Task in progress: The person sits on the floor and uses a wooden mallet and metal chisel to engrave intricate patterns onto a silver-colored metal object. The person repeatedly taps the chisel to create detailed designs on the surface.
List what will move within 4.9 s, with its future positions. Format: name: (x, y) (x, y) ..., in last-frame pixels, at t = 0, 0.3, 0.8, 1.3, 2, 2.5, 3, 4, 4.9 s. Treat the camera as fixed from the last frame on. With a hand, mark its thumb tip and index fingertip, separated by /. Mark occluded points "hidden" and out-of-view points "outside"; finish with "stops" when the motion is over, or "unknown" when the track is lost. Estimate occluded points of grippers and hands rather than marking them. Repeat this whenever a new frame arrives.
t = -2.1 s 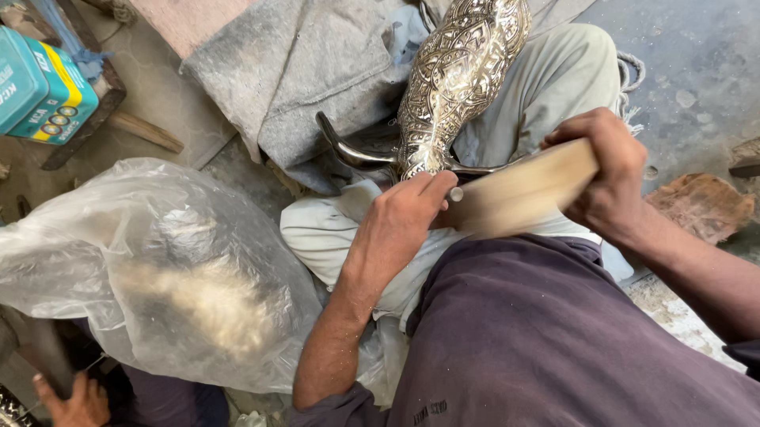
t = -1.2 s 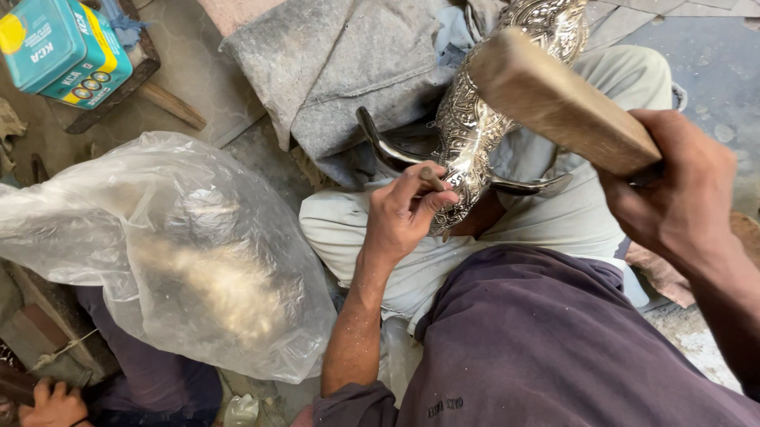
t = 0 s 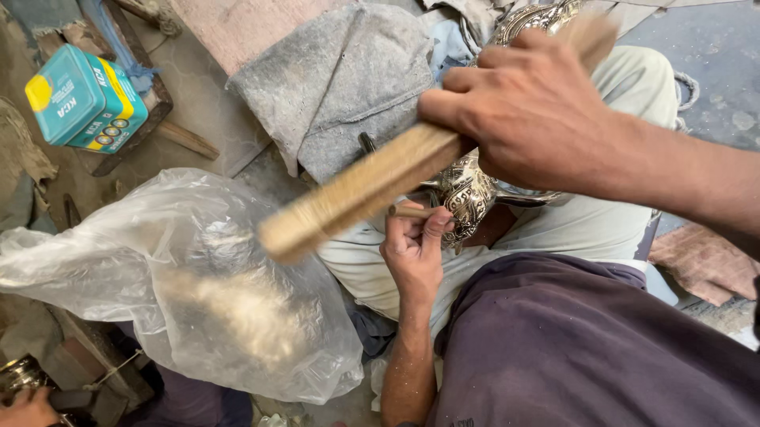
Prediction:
wooden mallet stick: (433, 145) (536, 152) (578, 112) (557, 184) (544, 141) (637, 108) (551, 131) (516, 164) (528, 161)
small metal chisel: (411, 212) (434, 206) (451, 201) (454, 201) (457, 202) stops
left hand: (445, 214)/(430, 214) (459, 209)/(449, 208) (465, 209)/(455, 185) (469, 214)/(473, 206) (464, 211)/(462, 196) (466, 211)/(458, 196) (462, 214)/(461, 196) (464, 219)/(465, 189) (458, 218)/(456, 193)
right hand: (463, 114)/(448, 104) (580, 139)/(582, 137) (593, 185)/(630, 121) (608, 167)/(608, 155) (575, 182)/(584, 158) (565, 190)/(572, 162) (578, 188)/(591, 152) (580, 167)/(578, 140) (577, 177)/(595, 154)

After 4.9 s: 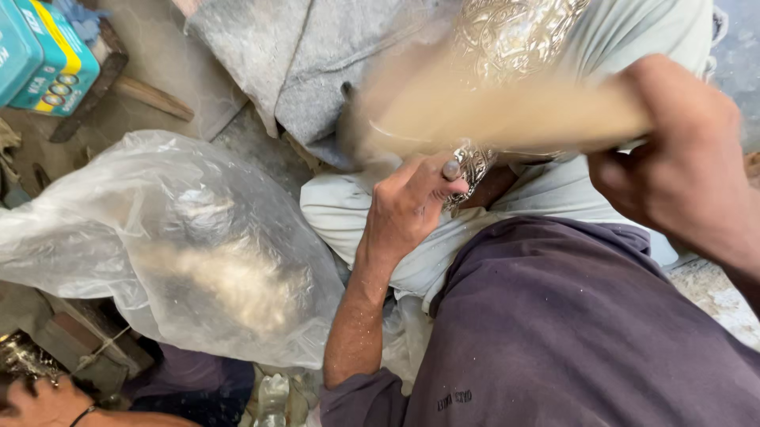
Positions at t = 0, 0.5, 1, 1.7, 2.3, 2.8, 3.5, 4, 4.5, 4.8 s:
wooden mallet stick: (534, 116) (621, 67) outside outside (619, 174) (627, 121) (636, 129) (649, 111) (667, 133) outside
small metal chisel: (451, 172) (465, 159) (507, 177) (504, 170) (483, 186) (454, 154) (417, 139) (479, 156) (495, 173) (496, 180)
left hand: (454, 184)/(451, 156) (476, 174)/(476, 147) (489, 188)/(509, 162) (476, 181)/(503, 156) (469, 185)/(496, 152) (471, 161)/(463, 147) (435, 146)/(426, 133) (472, 172)/(489, 138) (470, 188)/(499, 153) (477, 191)/(499, 161)
right hand: (591, 134)/(613, 106) (603, 173)/(659, 125) (644, 157)/(673, 126) (653, 152)/(673, 127) (650, 167)/(647, 151) (611, 201)/(652, 143) (680, 411)/(686, 394) (595, 177)/(656, 111) (647, 188)/(660, 134) (655, 171)/(683, 137)

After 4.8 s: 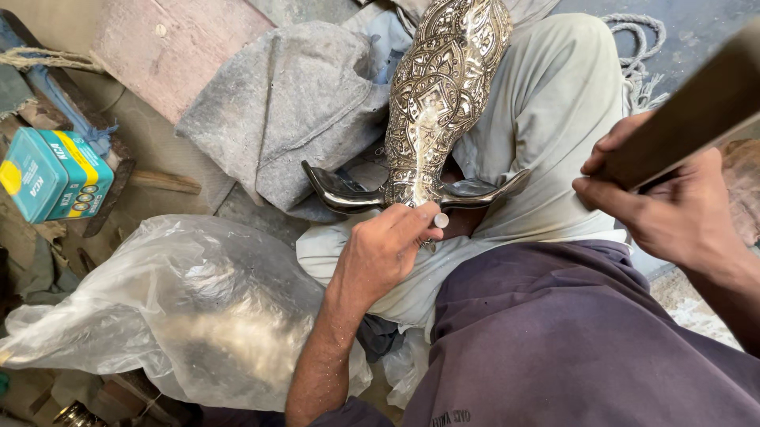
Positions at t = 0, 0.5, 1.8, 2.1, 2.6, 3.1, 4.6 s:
wooden mallet stick: (683, 119) (564, 185) (557, 170) (649, 100) (565, 163) (559, 148) (635, 99)
small metal chisel: (439, 221) (445, 222) (445, 215) (449, 214) (451, 212) (441, 211) (452, 202)
left hand: (426, 231)/(435, 205) (433, 230)/(440, 207) (438, 229)/(439, 201) (434, 227)/(440, 199) (435, 225)/(445, 194) (428, 223)/(435, 193) (443, 220)/(450, 186)
right hand: (585, 191)/(603, 156) (569, 173)/(577, 155) (576, 176)/(575, 160) (575, 160)/(578, 142) (573, 165)/(576, 151) (580, 158)/(582, 140) (578, 182)/(580, 164)

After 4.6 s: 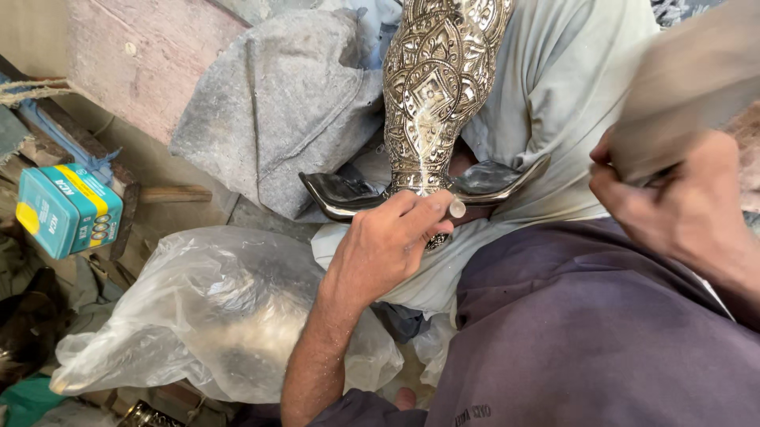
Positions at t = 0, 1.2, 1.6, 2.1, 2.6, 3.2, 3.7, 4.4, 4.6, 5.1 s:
wooden mallet stick: (683, 95) (443, 88) (407, 104) (421, 127) (440, 65) (490, 95) (472, 57) (515, 35) (494, 96) (490, 59)
small metal chisel: (455, 209) (383, 211) (385, 209) (393, 208) (400, 205) (412, 206) (386, 218) (405, 209) (416, 206) (384, 221)
left hand: (447, 227)/(451, 192) (408, 220)/(383, 205) (407, 225)/(380, 202) (413, 224)/(384, 203) (416, 228)/(388, 204) (418, 225)/(398, 201) (410, 231)/(381, 209) (418, 230)/(394, 206) (418, 228)/(403, 199) (408, 231)/(384, 213)
right hand: (602, 171)/(604, 150) (532, 145)/(510, 76) (504, 133)/(482, 97) (516, 139)/(484, 107) (537, 153)/(509, 124) (547, 164)/(550, 135) (506, 150)/(534, 108) (532, 140)/(530, 111) (522, 154)/(523, 121) (477, 175)/(472, 133)

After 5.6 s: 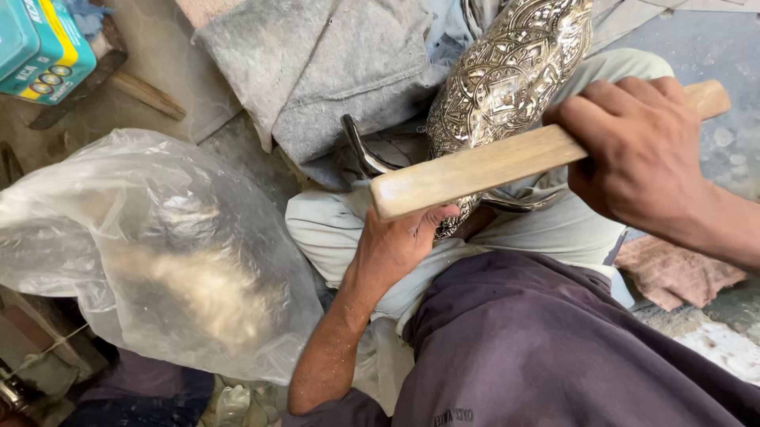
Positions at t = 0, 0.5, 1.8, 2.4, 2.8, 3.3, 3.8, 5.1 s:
wooden mallet stick: (534, 152) (578, 126) (558, 162) (508, 153) (502, 253) (507, 225) (525, 212) (570, 209)
small metal chisel: (444, 188) (451, 190) (403, 200) (420, 227) (422, 225) (425, 222) (427, 219) (435, 220)
left hand: (456, 206)/(456, 188) (453, 210)/(447, 178) (427, 208)/(412, 189) (432, 221)/(424, 210) (428, 230)/(427, 210) (421, 222)/(422, 212) (432, 224)/(435, 213) (436, 226)/(434, 214)
right hand: (573, 148)/(566, 118) (565, 154)/(564, 136) (575, 207)/(595, 182) (571, 245)/(587, 170) (570, 258)/(563, 216) (568, 251)/(573, 215) (579, 253)/(596, 216) (573, 248)/(598, 217)

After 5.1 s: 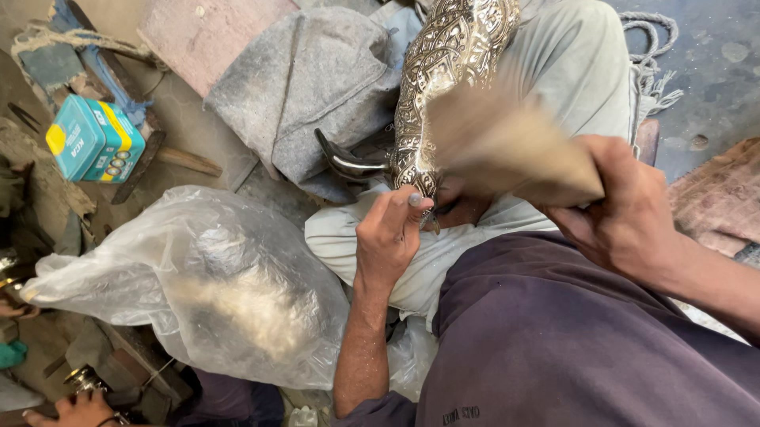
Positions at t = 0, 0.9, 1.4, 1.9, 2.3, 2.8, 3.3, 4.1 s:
wooden mallet stick: (522, 152) (502, 112) (479, 180) (502, 185) (489, 145) (466, 170) (498, 180) (484, 188)
right hand: (539, 188)/(549, 151) (529, 197)/(556, 140) (537, 191)/(541, 150) (535, 183)/(535, 150) (535, 184)/(543, 144) (536, 186)/(549, 147) (541, 176)/(532, 148) (534, 182)/(543, 159)

